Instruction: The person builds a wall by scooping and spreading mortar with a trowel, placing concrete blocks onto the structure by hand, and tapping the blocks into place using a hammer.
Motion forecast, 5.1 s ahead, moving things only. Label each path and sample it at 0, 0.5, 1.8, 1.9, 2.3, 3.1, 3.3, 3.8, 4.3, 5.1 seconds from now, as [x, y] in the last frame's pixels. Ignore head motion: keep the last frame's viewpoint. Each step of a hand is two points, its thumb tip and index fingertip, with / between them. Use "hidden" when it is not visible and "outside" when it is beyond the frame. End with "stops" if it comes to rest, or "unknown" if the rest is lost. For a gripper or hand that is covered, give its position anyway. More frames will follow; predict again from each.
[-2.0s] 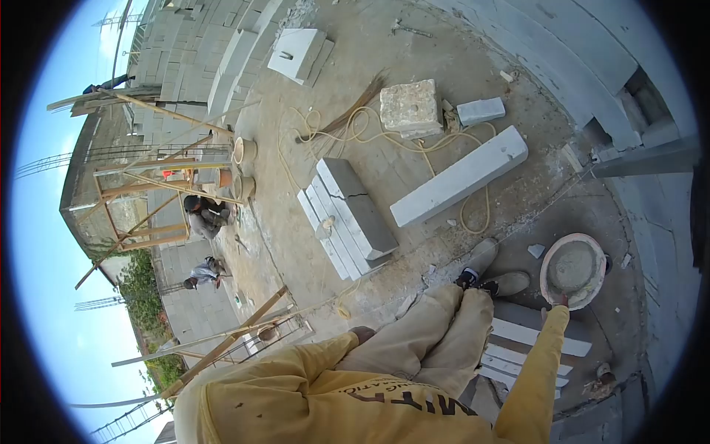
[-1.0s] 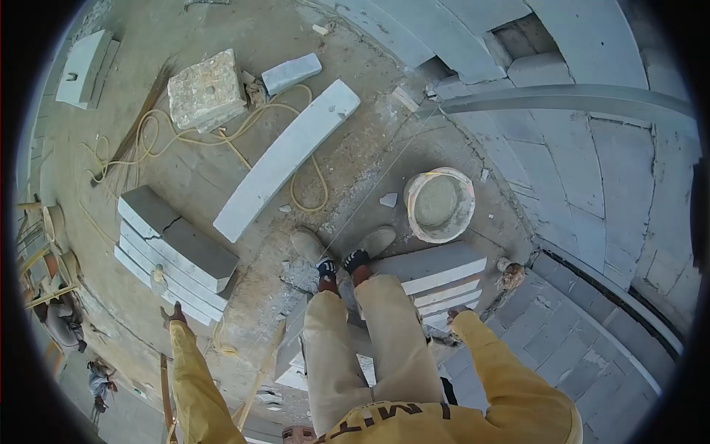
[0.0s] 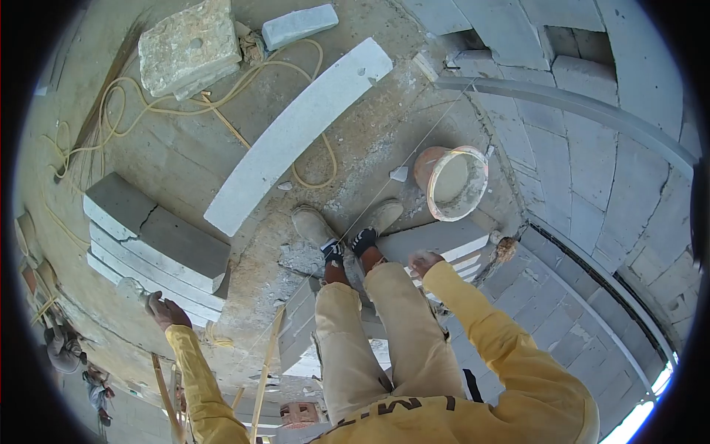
mortar trowel with wooden handle: [136, 292] [397, 238] [434, 189] [435, 188] [458, 207] [457, 57] [452, 50] [449, 48] [447, 54] [471, 213]
left hand: [163, 302]/[157, 293] [401, 340]/[409, 328] [416, 307]/[398, 303] [417, 306]/[399, 303] [415, 308]/[397, 304] [412, 307]/[397, 305] [414, 305]/[399, 304] [419, 301]/[404, 300] [421, 300]/[405, 298] [419, 307]/[403, 304]
right hand: [410, 263]/[409, 262] [396, 274]/[390, 271] [449, 213]/[452, 214] [450, 214]/[451, 214] [472, 233]/[471, 230] [440, 61]/[441, 68] [434, 57]/[437, 60] [440, 53]/[438, 58] [448, 58]/[441, 59] [482, 233]/[482, 226]

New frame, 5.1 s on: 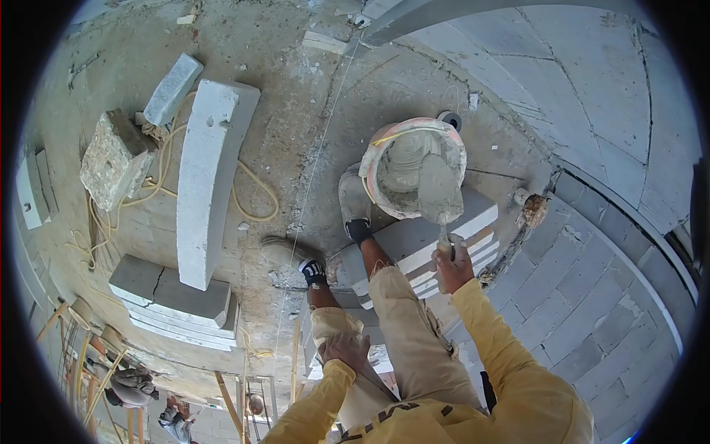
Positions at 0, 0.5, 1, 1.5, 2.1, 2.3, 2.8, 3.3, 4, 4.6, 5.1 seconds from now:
mortar trowel with wooden handle: [442, 205] [420, 179] [418, 196] [313, 66] [333, 17] [334, 14] [309, 57] [388, 188] [407, 173] [343, 190] [303, 92]
left hand: [367, 342]/[355, 336] [365, 345]/[351, 341] [364, 344]/[348, 339] [360, 344]/[344, 338] [349, 343]/[337, 340] [350, 342]/[336, 340] [357, 343]/[343, 338] [363, 344]/[348, 338] [363, 345]/[347, 342] [359, 348]/[342, 341] [350, 352]/[335, 345]
right hand: [438, 248]/[444, 232] [416, 199]/[426, 189] [422, 242]/[424, 226] [292, 110]/[306, 98] [304, 42]/[318, 41] [310, 31]/[313, 35] [306, 74]/[301, 79] [382, 251]/[389, 231] [417, 206]/[421, 203] [358, 253]/[355, 231] [270, 131]/[295, 119]

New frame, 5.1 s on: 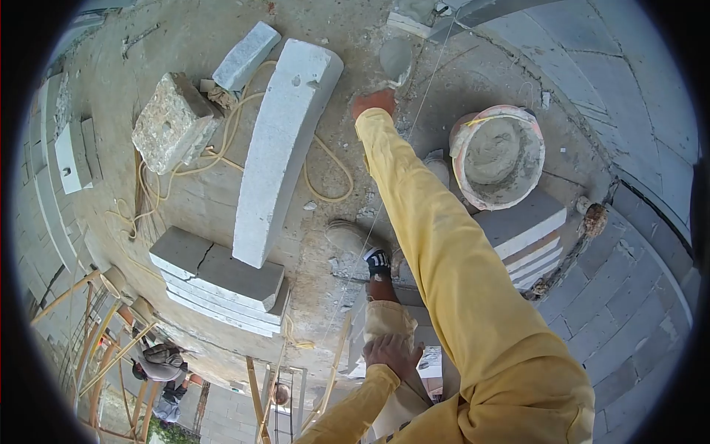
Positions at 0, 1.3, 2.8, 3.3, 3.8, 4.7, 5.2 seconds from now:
mortar trowel with wooden handle: [394, 67] [504, 181] [378, 163] [375, 188] [512, 169] [450, 186] [378, 113]
right hand: [358, 102]/[383, 94] [502, 229]/[507, 221] [347, 212]/[369, 197] [360, 236]/[380, 215] [510, 200]/[519, 191] [454, 250]/[457, 230] [355, 142]/[378, 132]

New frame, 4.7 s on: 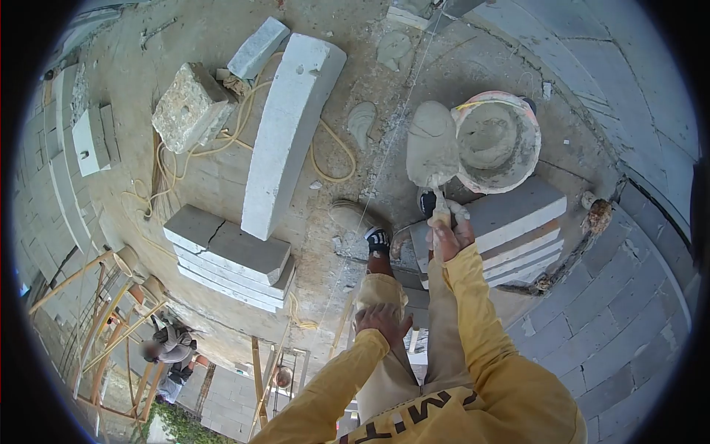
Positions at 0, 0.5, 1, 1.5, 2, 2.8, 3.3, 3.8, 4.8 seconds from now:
mortar trowel with wooden handle: [434, 161] [378, 97] [376, 98] [358, 168] [344, 167] [500, 146] [497, 166] [408, 168] [348, 171]
left hand: [410, 319]/[392, 308] [396, 323]/[384, 313] [392, 322]/[381, 313] [389, 325]/[383, 310] [387, 317]/[380, 305] [333, 183]/[327, 178] [324, 191]/[320, 182] [302, 210]/[298, 191] [323, 210]/[313, 193]
right hand: [435, 220]/[441, 203] [355, 124]/[376, 116] [370, 110]/[374, 115] [352, 186]/[356, 185] [345, 191]/[344, 190] [516, 171]/[523, 161] [508, 203]/[511, 199] [407, 229]/[418, 213] [332, 202]/[350, 189]

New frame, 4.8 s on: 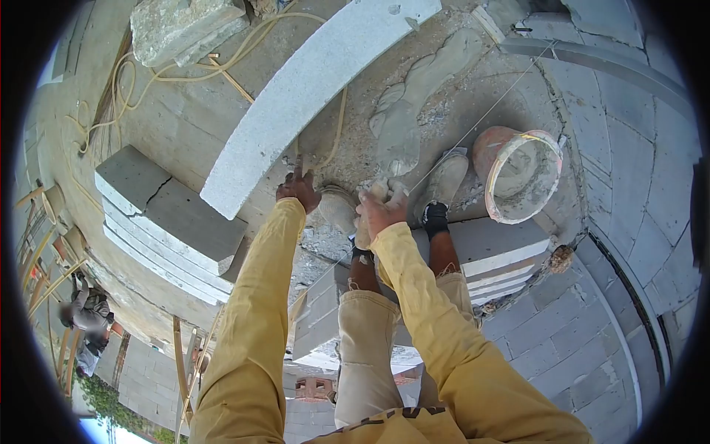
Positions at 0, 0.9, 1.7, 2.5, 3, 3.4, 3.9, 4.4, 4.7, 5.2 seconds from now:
mortar trowel with wooden handle: [395, 159] [524, 191] stops
long light-grey concrete block: [303, 94] [317, 70] [336, 83] [371, 101] [389, 109] [408, 87] [451, 60] [454, 67] [456, 69] [461, 70]
left hand: [318, 195]/[309, 170] [319, 136]/[276, 64] [340, 119]/[279, 49] [365, 151]/[327, 111] [277, 202]/[299, 196] [270, 161]/[290, 159] [314, 81]/[332, 96] [322, 77]/[339, 98] [325, 80]/[344, 99] [347, 90]/[367, 108]
right hand: [364, 193]/[384, 182] [505, 250]/[511, 242] [382, 96]/[390, 105] [336, 86]/[415, 103] [355, 97]/[422, 99] [411, 49]/[451, 66] [470, 5]/[497, 42] [477, 12]/[507, 54] [471, 12]/[504, 48] unknown

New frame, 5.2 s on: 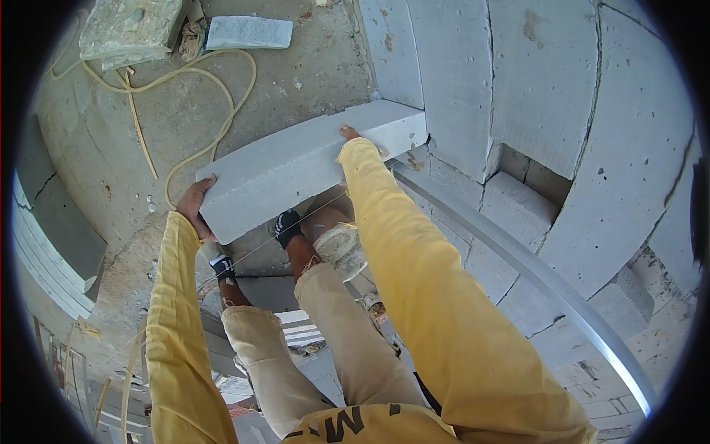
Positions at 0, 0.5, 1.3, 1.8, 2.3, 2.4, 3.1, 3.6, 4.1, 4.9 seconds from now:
long light-grey concrete block: [311, 165] [318, 160] [326, 169] [332, 169] [347, 166] [359, 173] [357, 162] [359, 161] [346, 174] [345, 172]
left hand: [215, 177]/[225, 191] [230, 168]/[236, 184] [256, 186]/[264, 200] [258, 189]/[270, 201] [283, 189]/[252, 165] [313, 205]/[289, 163] [335, 212]/[345, 166] [336, 212]/[347, 165] [336, 217]/[345, 172] [344, 209]/[358, 177]

